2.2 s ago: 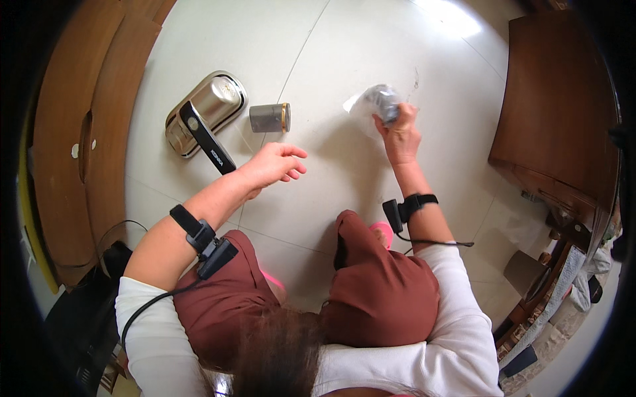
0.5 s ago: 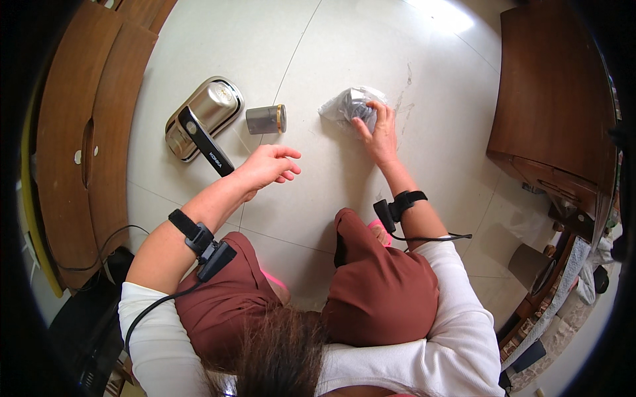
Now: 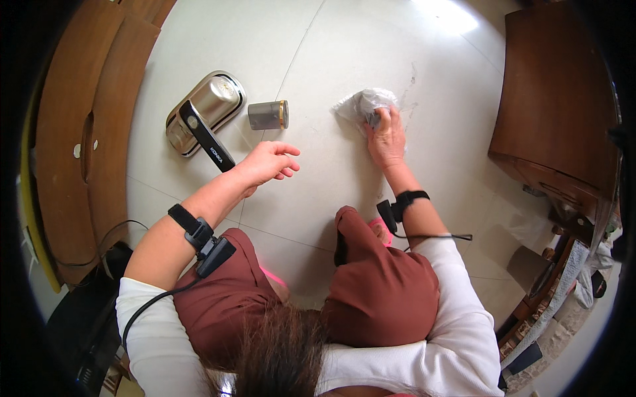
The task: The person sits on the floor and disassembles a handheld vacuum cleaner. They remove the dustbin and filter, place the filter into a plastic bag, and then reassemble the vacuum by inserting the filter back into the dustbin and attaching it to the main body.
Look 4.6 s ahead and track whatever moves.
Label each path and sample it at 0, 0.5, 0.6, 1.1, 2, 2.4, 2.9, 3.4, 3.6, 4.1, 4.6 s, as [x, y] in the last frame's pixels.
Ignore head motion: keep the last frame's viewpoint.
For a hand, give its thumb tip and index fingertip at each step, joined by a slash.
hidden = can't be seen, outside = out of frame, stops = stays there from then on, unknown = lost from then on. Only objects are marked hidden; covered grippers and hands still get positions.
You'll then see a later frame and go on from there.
clear plastic bag: [364, 105] [368, 100] [365, 105] [367, 102] [343, 120] [348, 112] [339, 99] [337, 99] [336, 98] [334, 100] [340, 99]
black pleated vacuum filter: [374, 112] [375, 107] [374, 108] [377, 106] [356, 110] [361, 104] [357, 95] [352, 100] [350, 100] [351, 101] [354, 111]
left hand: [290, 163]/[297, 156] [292, 161]/[299, 155] [292, 163]/[299, 157] [298, 155]/[304, 150] [328, 133]/[341, 130] [368, 127]/[344, 123] [352, 126]/[308, 104] [348, 124]/[344, 101] [346, 125]/[336, 103] [342, 110]/[342, 113] [341, 108]/[328, 111]
right hand: [367, 122]/[381, 106] [372, 119]/[385, 104] [371, 124]/[384, 107] [371, 121]/[385, 102] [368, 130]/[370, 132] [379, 111]/[379, 115] [369, 108]/[364, 90] [361, 102]/[364, 93] [365, 101]/[368, 96] [362, 104]/[361, 97] [370, 115]/[368, 106]

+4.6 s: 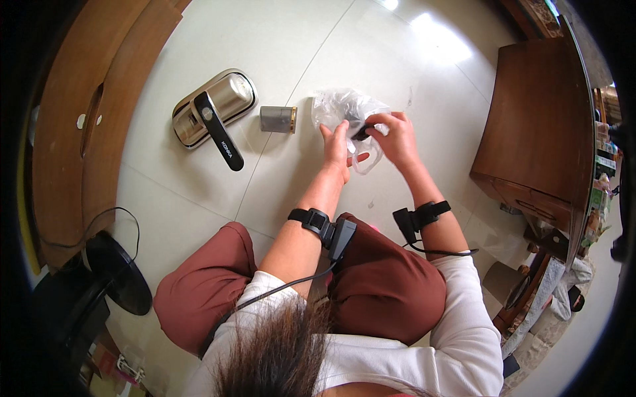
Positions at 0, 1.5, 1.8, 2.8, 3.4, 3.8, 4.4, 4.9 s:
clear plastic bag: [346, 112] [352, 132] [344, 128] [344, 120] [344, 115] [337, 117] stops
black pleated vacuum filter: [358, 124] [370, 138] [364, 139] [363, 136] [365, 147] [374, 153] [392, 131] [402, 125]
left hand: [347, 120]/[331, 122] [359, 163]/[361, 162] [348, 157]/[350, 157] [352, 157]/[355, 158] [350, 142]/[350, 150] [347, 138]/[344, 154] [348, 145]/[344, 151] [344, 145]/[344, 149]
right hand: [372, 130]/[371, 121] [372, 148]/[371, 146] [371, 146]/[369, 138] [367, 143]/[369, 143] [376, 155]/[383, 155] [391, 159]/[387, 159] [401, 145]/[393, 149] [405, 141]/[405, 140]

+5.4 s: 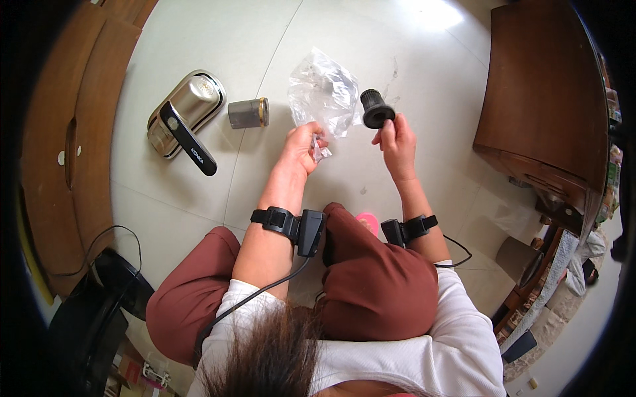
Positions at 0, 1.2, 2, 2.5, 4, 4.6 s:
clear plastic bag: [324, 94] [303, 105] [314, 89] [329, 97] [340, 108] [342, 113]
black pleated vacuum filter: [376, 108] [360, 124] [375, 116] stops
left hand: [319, 126]/[318, 124] [291, 125]/[302, 128] [305, 114]/[309, 125] [344, 143]/[331, 138] [315, 104]/[323, 108] [311, 102]/[314, 114]
right hand: [383, 124]/[383, 122] [372, 141]/[377, 134] [352, 135]/[362, 119] [324, 120]/[320, 127] [357, 123]/[356, 126] [356, 126]/[353, 128]

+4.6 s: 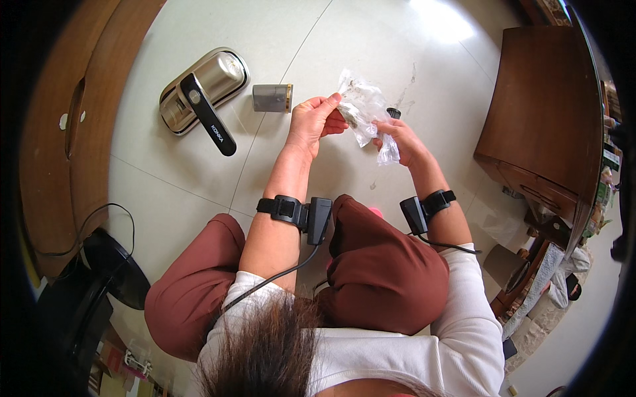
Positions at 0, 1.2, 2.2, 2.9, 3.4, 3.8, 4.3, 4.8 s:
clear plastic bag: [364, 109] [349, 120] [313, 93] [314, 94] [309, 97] stops
black pleated vacuum filter: [393, 114] [393, 114] [389, 119] [387, 121] [407, 111] [386, 117] [382, 119] [373, 125]
left hand: [339, 94]/[339, 106] [335, 99]/[336, 101] [329, 112]/[328, 117] [329, 111]/[331, 118] [323, 114]/[325, 121] [325, 119]/[328, 126] stops
right hand: [374, 123]/[370, 125] [364, 129]/[359, 126] [379, 122]/[408, 113] [404, 121]/[381, 112] [387, 123]/[409, 103] [380, 126]/[397, 104] [376, 134]/[392, 110] [367, 139]/[383, 118]

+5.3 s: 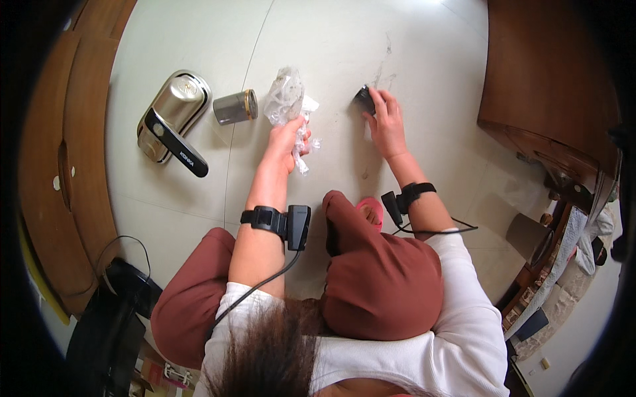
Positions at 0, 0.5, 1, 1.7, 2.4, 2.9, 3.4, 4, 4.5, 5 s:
clear plastic bag: [285, 99] [293, 60] [305, 37] stops
black pleated vacuum filter: [367, 99] [406, 92] [361, 116] [361, 111] [356, 115] [368, 112] [374, 104] [353, 119] [370, 111] [374, 103]
left hand: [304, 114]/[308, 121] [301, 89]/[287, 86] [294, 62]/[282, 42] [295, 110]/[296, 106] [296, 120]/[298, 114] [298, 118]/[300, 113] [300, 121]/[303, 116] stops
right hand: [369, 112]/[377, 87] [391, 106]/[419, 88] [356, 128]/[369, 104] [358, 124]/[366, 99] [358, 128]/[372, 107] [366, 124]/[376, 101] [363, 125]/[375, 99] [356, 129]/[368, 108] [368, 123]/[381, 97] [367, 118]/[380, 96]

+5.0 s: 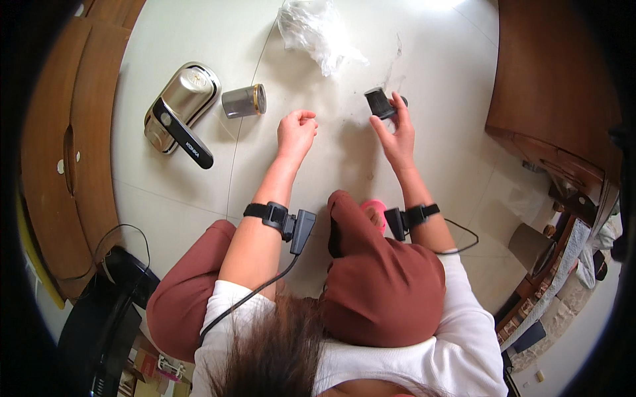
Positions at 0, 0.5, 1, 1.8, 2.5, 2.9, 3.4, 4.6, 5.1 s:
black pleated vacuum filter: [381, 104] [371, 109] [374, 115] [377, 113] [314, 116] [309, 110] [310, 110] [291, 117] [280, 124]
small dark ring gasket: [401, 102] [401, 102] [401, 102] [401, 102] [399, 106] [355, 119] [343, 121] hidden hidden
left hand: [308, 124]/[312, 119] [309, 124]/[311, 118] [308, 124]/[311, 119] [324, 115]/[324, 113] [302, 102]/[312, 103] [295, 100]/[303, 98] [298, 98]/[298, 99] [300, 103]/[299, 107] [290, 113]/[289, 118]
right hand: [373, 119]/[386, 97] [373, 126]/[381, 100] [367, 123]/[378, 101] [365, 120]/[377, 96] [395, 107]/[406, 100] [356, 115]/[346, 111] [317, 126]/[333, 93] [329, 107]/[331, 92] [309, 56]/[300, 12]

